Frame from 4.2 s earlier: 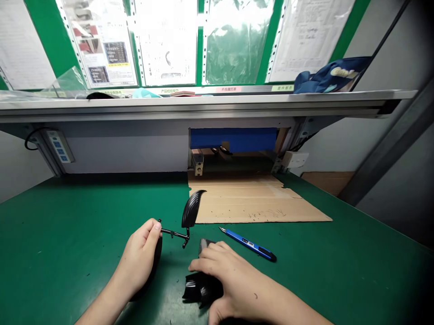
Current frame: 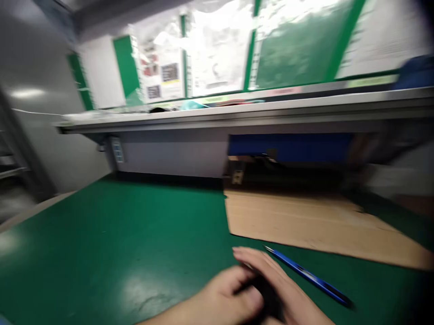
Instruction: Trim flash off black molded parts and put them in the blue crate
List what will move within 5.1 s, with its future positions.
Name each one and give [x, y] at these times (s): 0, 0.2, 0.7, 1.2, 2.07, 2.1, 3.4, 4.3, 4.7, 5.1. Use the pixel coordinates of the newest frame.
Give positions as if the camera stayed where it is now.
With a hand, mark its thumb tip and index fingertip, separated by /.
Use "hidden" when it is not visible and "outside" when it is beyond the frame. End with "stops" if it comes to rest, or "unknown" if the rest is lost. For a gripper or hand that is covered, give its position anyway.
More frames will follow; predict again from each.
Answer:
short black molded part: [263, 289] [232, 264] [247, 287] [257, 296] [255, 310] [255, 310] [255, 309] [266, 308] [263, 305] [261, 305]
long black molded part: hidden [219, 266] [229, 271] [242, 288] [239, 299] [238, 298] [240, 299] [250, 298] [248, 294] [245, 291]
blue utility knife: [309, 275] [288, 262] [295, 249] [319, 278] [320, 279] [320, 279] hidden [297, 304] [305, 309] hidden
left hand: [257, 288]/[269, 282] [223, 240]/[234, 235] [230, 246]/[251, 250] [262, 282]/[265, 313] [262, 296]/[261, 323] [262, 295]/[261, 323] [258, 295]/outside [277, 294]/outside [270, 288]/[275, 316] [262, 279]/[264, 309]
right hand: [247, 302]/[239, 255] [293, 259]/[294, 249] [290, 247]/[282, 241] [277, 284]/[265, 276] [272, 323]/[261, 286] [271, 322]/[261, 286] [273, 320]/[272, 299] [273, 311]/[296, 319] [275, 302]/[272, 296] outside/[268, 307]

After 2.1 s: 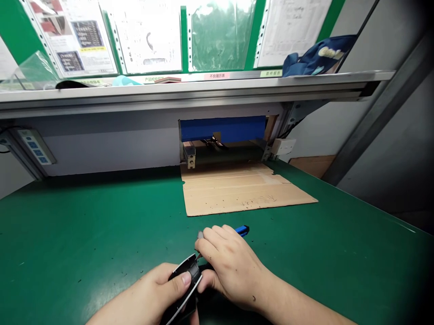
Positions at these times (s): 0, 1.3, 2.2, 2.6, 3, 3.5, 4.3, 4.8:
short black molded part: [190, 282] [190, 281] [194, 280] [193, 277] [192, 278] [192, 273] stops
blue utility knife: [238, 233] hidden [221, 262] [225, 265] hidden hidden [245, 242] [250, 244]
left hand: [195, 267]/[197, 289] [191, 268]/[195, 294] [201, 264]/[201, 294] [197, 259]/[204, 280] [192, 253]/[197, 278] [181, 244]/[188, 268] [187, 248]/[187, 268] [189, 252]/[192, 274]
right hand: [197, 290]/[201, 255] [198, 288]/[206, 263] [198, 280]/[220, 274] [200, 271]/[202, 264] [197, 303]/[200, 275] [198, 278]/[199, 273] [189, 280]/[205, 258] [190, 275]/[208, 261]

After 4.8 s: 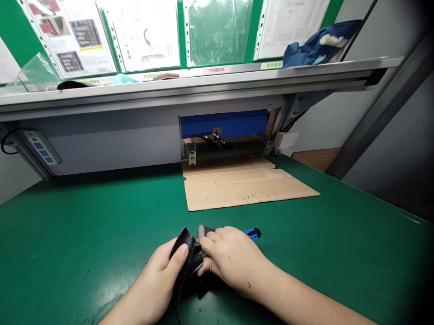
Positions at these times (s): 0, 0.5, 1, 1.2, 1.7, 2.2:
left hand: [189, 244]/[193, 264] [192, 244]/[195, 262] [187, 243]/[191, 259] [186, 241]/[192, 253] [189, 244]/[195, 264] [192, 251]/[194, 271]
right hand: [192, 266]/[209, 253] [193, 272]/[214, 259] [189, 261]/[201, 242] [189, 262]/[202, 243] [192, 263]/[204, 248] [199, 259]/[205, 258]

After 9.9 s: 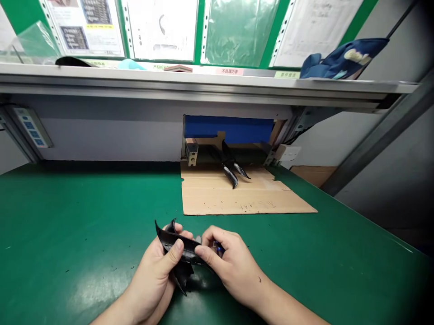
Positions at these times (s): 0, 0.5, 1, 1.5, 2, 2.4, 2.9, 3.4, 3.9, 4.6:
short black molded part: [182, 274] [178, 274] [178, 279] [185, 280] [184, 283] [182, 264] [187, 256] [189, 263] [192, 262] [188, 249]
long black molded part: [178, 245] [176, 242] [176, 248] [181, 247] [181, 250] [168, 233] [167, 236] [164, 243] [162, 248] [160, 237]
blue utility knife: [219, 248] [242, 238] [246, 247] [242, 245] [237, 244] [233, 242] [243, 239] [248, 244] [243, 245] [228, 249]
left hand: [181, 234]/[180, 225] [179, 231]/[182, 234] [181, 235]/[182, 237] [188, 237]/[187, 235] [187, 236]/[186, 235] [171, 225]/[178, 229] [174, 228]/[172, 223] [174, 236]/[171, 239] [173, 237]/[167, 237] [170, 228]/[165, 229]
right hand: [196, 241]/[206, 251] [196, 266]/[198, 244] [190, 259]/[201, 257] [203, 269]/[202, 253] [201, 270]/[207, 268] [185, 289]/[200, 268] [195, 274]/[202, 252] [188, 263]/[202, 260] [201, 273]/[205, 259] [206, 266]/[213, 258]

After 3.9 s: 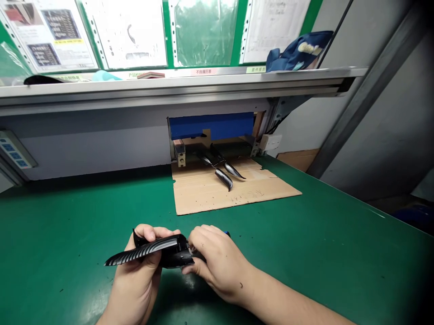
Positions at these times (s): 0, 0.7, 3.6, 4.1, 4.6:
short black molded part: [178, 259] [175, 247] hidden hidden hidden
long black molded part: [148, 250] [147, 240] hidden hidden hidden
blue utility knife: [226, 235] [211, 241] hidden [209, 225] [234, 194]
runner with black molded parts attached: [220, 167] [220, 167] [220, 167] [220, 167] [217, 179]
left hand: [159, 238]/[153, 239] [155, 230]/[151, 232] unknown

